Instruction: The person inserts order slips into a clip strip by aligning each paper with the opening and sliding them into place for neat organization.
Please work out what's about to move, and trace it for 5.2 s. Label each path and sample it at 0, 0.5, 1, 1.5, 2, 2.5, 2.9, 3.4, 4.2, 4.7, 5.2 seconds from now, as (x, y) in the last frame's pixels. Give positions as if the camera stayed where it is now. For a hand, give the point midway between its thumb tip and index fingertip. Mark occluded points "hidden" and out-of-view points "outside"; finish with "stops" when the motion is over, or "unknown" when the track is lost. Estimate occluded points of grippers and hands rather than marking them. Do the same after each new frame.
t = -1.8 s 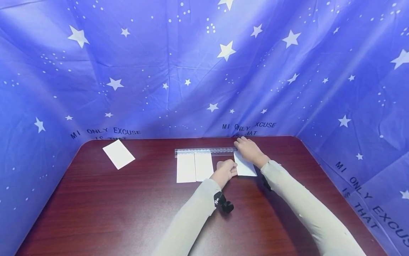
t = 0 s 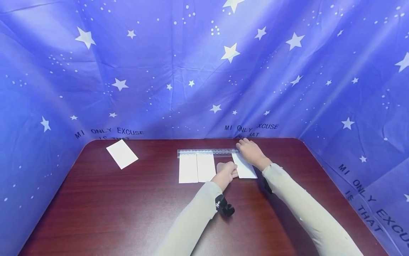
white paper slip: (244, 166) (243, 165) (242, 166) (242, 166) (241, 165) (238, 166) (236, 165) (234, 165) (232, 166) stops
left hand: (240, 167) (239, 167) (238, 167) (239, 167) (235, 167) (234, 168) (233, 167) (231, 168) (229, 168) stops

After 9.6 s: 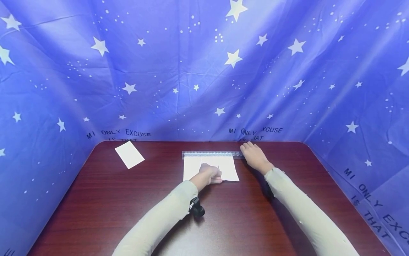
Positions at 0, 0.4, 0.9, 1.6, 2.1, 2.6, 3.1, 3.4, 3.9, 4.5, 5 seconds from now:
left hand: (224, 173) (225, 174) (225, 177) (193, 143) (142, 139) (125, 148) (124, 151) (123, 156) (122, 156) stops

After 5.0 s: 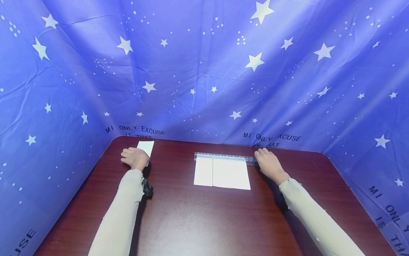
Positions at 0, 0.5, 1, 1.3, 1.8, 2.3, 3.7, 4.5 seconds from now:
white paper slip: (143, 154) (143, 155) (144, 155) (144, 154) (144, 155) (144, 154) (146, 155) (159, 150)
left hand: (135, 153) (137, 154) (138, 153) (137, 152) (138, 152) (137, 152) (142, 159) (155, 155)

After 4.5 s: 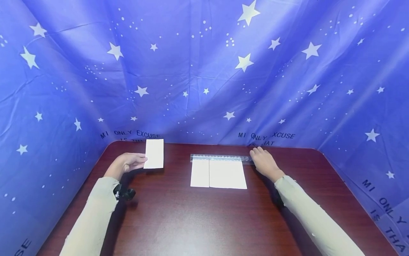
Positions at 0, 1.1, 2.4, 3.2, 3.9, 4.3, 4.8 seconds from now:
white paper slip: (154, 154) (211, 165) (257, 178) (262, 175) stops
left hand: (151, 158) (207, 165) (255, 178) (259, 176) (260, 174) (258, 174) (257, 173)

